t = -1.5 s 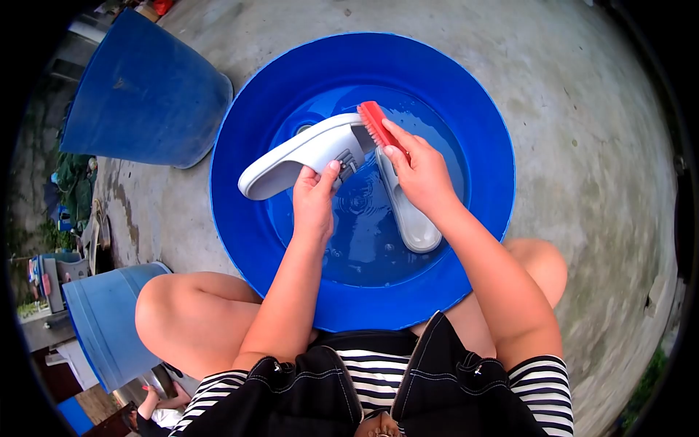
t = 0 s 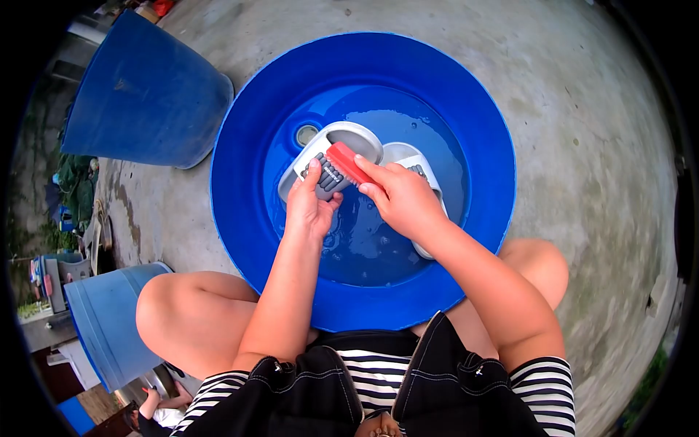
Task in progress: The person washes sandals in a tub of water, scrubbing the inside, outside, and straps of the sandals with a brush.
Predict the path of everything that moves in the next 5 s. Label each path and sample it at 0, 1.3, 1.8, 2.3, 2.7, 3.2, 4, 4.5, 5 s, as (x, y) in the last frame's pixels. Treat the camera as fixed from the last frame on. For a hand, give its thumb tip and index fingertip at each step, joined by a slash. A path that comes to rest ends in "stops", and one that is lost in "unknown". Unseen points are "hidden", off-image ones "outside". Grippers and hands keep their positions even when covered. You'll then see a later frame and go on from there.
white slide sandal: (328, 162) (339, 177) (326, 156) (325, 164) (324, 168) (351, 166) (355, 179) (343, 181) (346, 188)
red scrub brush: (349, 164) (356, 149) (343, 178) (349, 154) (348, 155) (393, 125) (401, 124) (379, 138) (369, 143)
left hand: (312, 157)/(320, 157) (343, 168)/(348, 170) (314, 159)/(320, 156) (325, 160)/(330, 156) (328, 166)/(333, 163) (326, 162)/(337, 163) (347, 175)/(349, 169) (320, 164)/(330, 163) (318, 165)/(333, 164)
right hand: (364, 187)/(359, 159) (367, 170)/(367, 145) (358, 203)/(355, 175) (360, 178)/(358, 152) (359, 174)/(358, 150) (377, 161)/(408, 111) (398, 137)/(406, 129) (386, 163)/(387, 134) (378, 169)/(378, 139)

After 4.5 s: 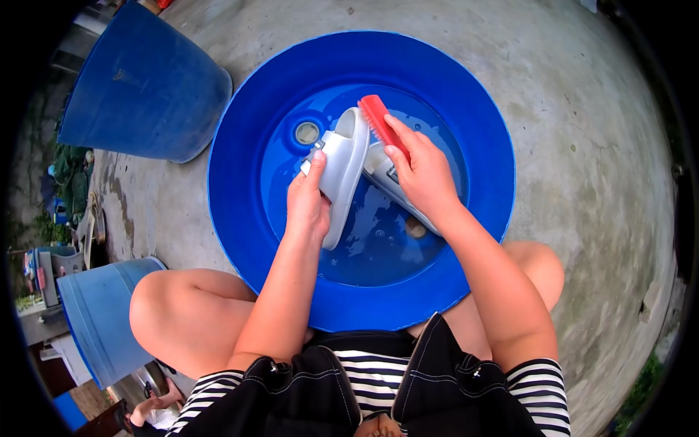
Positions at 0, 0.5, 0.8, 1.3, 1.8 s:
white slide sandal: (342, 169) (345, 177) (339, 181) (347, 183) (343, 167)
red scrub brush: (381, 123) (371, 128) (332, 177) (354, 138) (361, 130)
left hand: (318, 151)/(328, 151) (316, 152)/(332, 152) (306, 159)/(322, 155) (319, 162)/(329, 157) (334, 160)/(340, 152)
right hand: (388, 149)/(390, 120) (380, 156)/(380, 125) (351, 208)/(335, 180) (367, 168)/(362, 139) (372, 161)/(370, 133)

